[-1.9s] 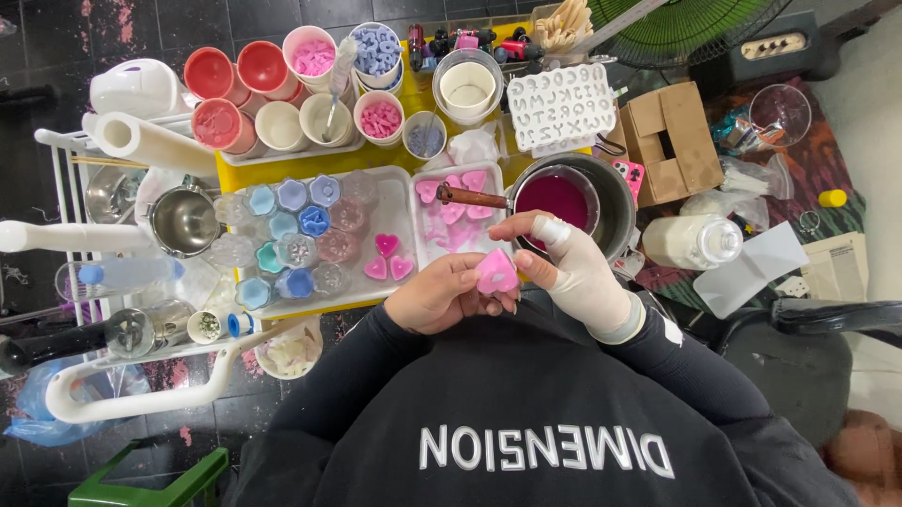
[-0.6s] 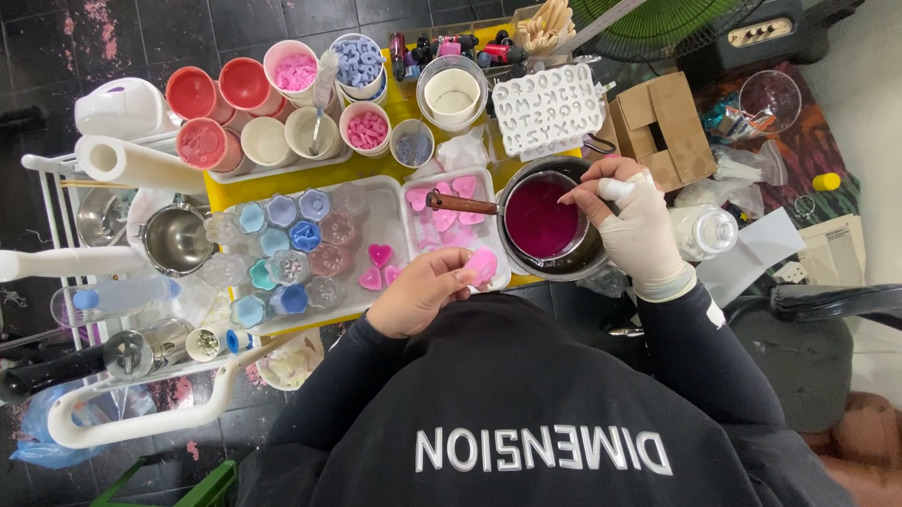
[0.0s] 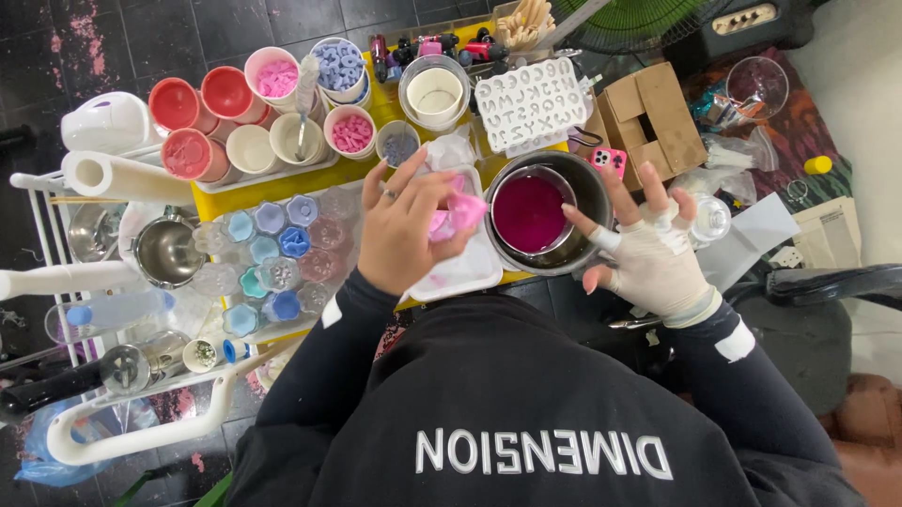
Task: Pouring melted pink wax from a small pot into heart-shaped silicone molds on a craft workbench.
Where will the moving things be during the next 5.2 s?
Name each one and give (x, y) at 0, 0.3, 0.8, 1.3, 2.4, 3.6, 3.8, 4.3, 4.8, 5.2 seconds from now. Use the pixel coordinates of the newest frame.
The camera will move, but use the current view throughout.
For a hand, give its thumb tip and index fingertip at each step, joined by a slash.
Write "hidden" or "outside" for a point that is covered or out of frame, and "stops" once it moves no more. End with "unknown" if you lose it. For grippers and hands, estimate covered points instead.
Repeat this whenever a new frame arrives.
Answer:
pink heart-shaped silicone mold: (467, 211) (472, 183) (468, 183) (468, 183) (470, 186) (475, 192) (487, 230) (500, 288) (514, 270) (539, 266)
left hand: (471, 220)/(454, 188) (478, 199)/(461, 169) (476, 199)/(456, 169) (474, 200)/(455, 170) (478, 203)/(459, 173) (479, 207)/(460, 174) (487, 244)/(465, 209) (491, 309)/(505, 270) (499, 279)/(503, 250) (511, 273)/(508, 215)
right hand: (573, 282)/(568, 211) (579, 281)/(577, 211) (594, 277)/(595, 214) (579, 296)/(577, 229) (567, 256)/(601, 104) (589, 238)/(601, 235) (582, 238)/(575, 240) (523, 330)/(484, 258) (507, 308)/(512, 249) (522, 290)/(540, 243)

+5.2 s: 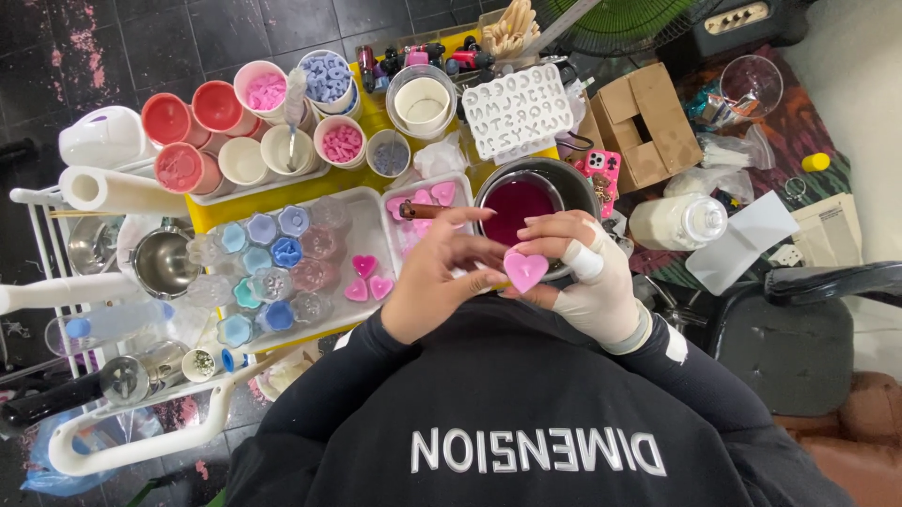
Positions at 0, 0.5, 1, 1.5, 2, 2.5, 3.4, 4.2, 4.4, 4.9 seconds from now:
pink heart-shaped silicone mold: (524, 270) (579, 253) (598, 247) (628, 237) (643, 227) (626, 218) (604, 223) (591, 236) (592, 240) (607, 251)
small steel pot with wooden handle: (520, 210) (517, 222) (516, 221) (526, 217) (539, 224) (528, 234) (511, 243) (458, 268) (464, 250) (510, 237)
left hand: (497, 277)/(494, 220) (450, 234)/(436, 219) (463, 242)/(453, 253) (469, 244)/(455, 261) (478, 259)/(469, 268) (471, 276)/(466, 285) (454, 284)/(455, 295) (394, 304)/(393, 311) (398, 292)/(397, 301) (447, 271)/(448, 280)
right hand: (509, 294)/(525, 247) (562, 285)/(574, 236) (583, 277)/(595, 229) (607, 264)/(625, 218) (621, 252)/(641, 210) (608, 243)/(624, 199) (587, 248)/(600, 203) (571, 258)/(589, 217) (571, 263)/(591, 221) (582, 275)/(605, 231)

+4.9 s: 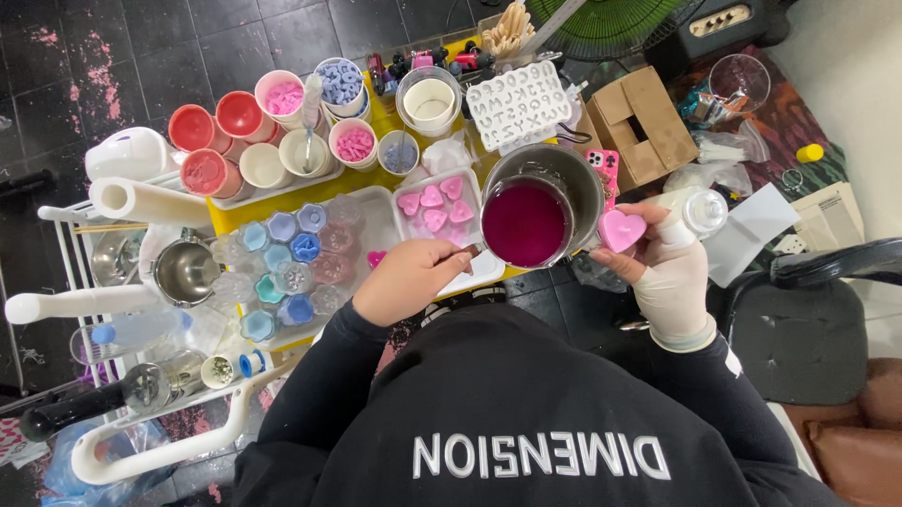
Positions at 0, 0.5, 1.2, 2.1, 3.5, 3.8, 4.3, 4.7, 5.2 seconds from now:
pink heart-shaped silicone mold: (622, 230) (592, 228) (527, 251) (510, 238) (503, 233) stops
small steel pot with wooden handle: (526, 223) (478, 235) (436, 190) (447, 181) stops
left hand: (466, 259)/(466, 269) (421, 278)/(425, 285) (376, 262)/(389, 263) (396, 257)/(408, 256) (397, 257)/(400, 249) stops
right hand: (599, 255)/(619, 210) (580, 254)/(587, 203) (518, 286)/(523, 238) (492, 266)/(513, 227) (482, 258)/(503, 220) stops

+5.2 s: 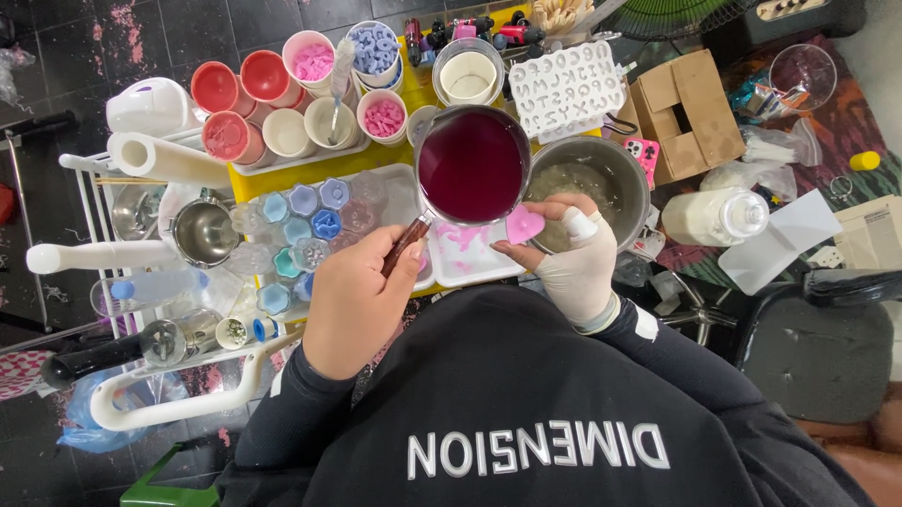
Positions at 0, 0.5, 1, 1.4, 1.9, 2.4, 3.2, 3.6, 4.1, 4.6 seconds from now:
small steel pot with wooden handle: (472, 163) (471, 163) (469, 161) (469, 158) (467, 157) (468, 156) (466, 154) (456, 156) (452, 172) (445, 177)
left hand: (417, 244)/(415, 239) (418, 246)/(413, 242) (415, 246)/(411, 238) (414, 245)/(411, 237) (413, 243)/(409, 233) (413, 241)/(410, 239) (410, 240)/(410, 232) (397, 242)/(408, 233) stops

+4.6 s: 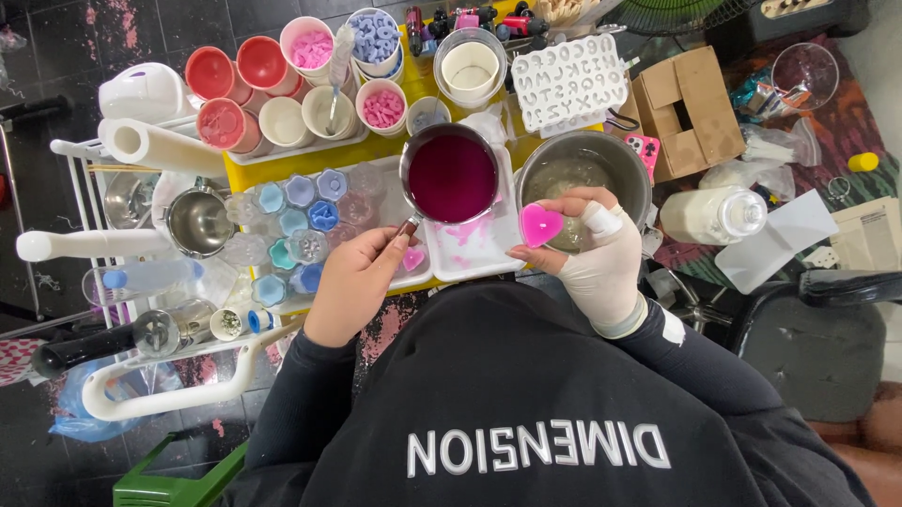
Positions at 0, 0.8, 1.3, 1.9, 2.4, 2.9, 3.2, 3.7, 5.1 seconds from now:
pink heart-shaped silicone mold: (540, 225) (545, 229) (550, 227) (570, 229) (613, 235) (602, 239) (594, 238) (572, 238) (461, 258)
small steel pot with wooden handle: (451, 173) (460, 181) (468, 183) (503, 172) (573, 196) (566, 192) (563, 194) (564, 185) (569, 199)
left hand: (402, 242)/(415, 241) (410, 244)/(421, 243) (418, 246)/(428, 248) (438, 234)/(451, 239) (500, 220)/(494, 232) (503, 197)/(485, 217) (499, 201)/(483, 214) (502, 196)/(489, 193) (432, 267)/(442, 222)
right hand: (514, 256)/(538, 209) (521, 261)/(548, 215) (526, 260)/(554, 213) (543, 265)/(574, 215) (579, 266)/(617, 220) (571, 271)/(604, 222) (564, 272)/(596, 222) (545, 273)/(573, 223) (445, 290)/(460, 240)

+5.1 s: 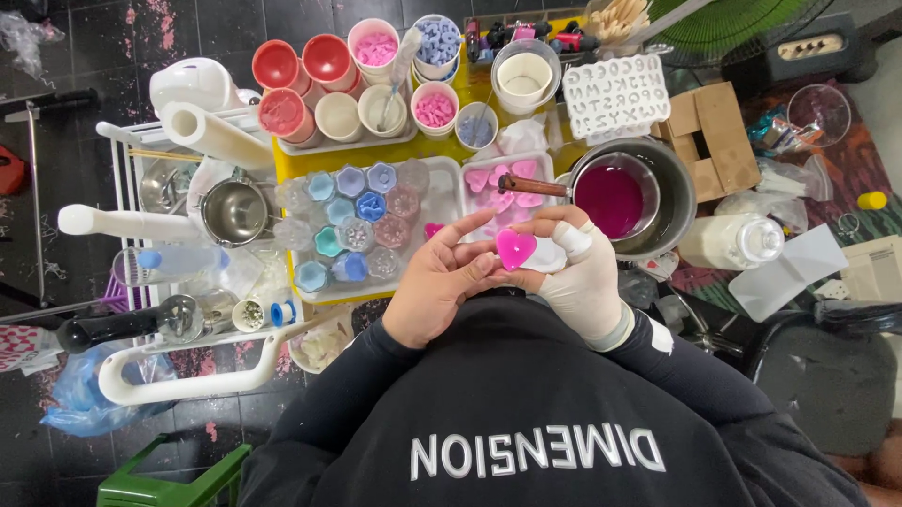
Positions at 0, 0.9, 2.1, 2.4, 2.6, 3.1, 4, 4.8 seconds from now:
pink heart-shaped silicone mold: (514, 249) (502, 260) (483, 267) (480, 266) (479, 261) (460, 234) (439, 202) (443, 205)
left hand: (485, 256)/(492, 215) (482, 266)/(475, 214) (465, 275)/(457, 224) (460, 273)/(454, 223) (417, 253)/(419, 216) (362, 271)/(371, 245) (362, 282)/(372, 255) (366, 278)/(376, 249)
right hand: (498, 279)/(516, 231) (486, 289)/(505, 239) (476, 295)/(484, 251) (474, 292)/(480, 252) (476, 286)/(482, 246) (454, 256)/(463, 222) (442, 222)/(444, 189) (445, 225)/(447, 198)

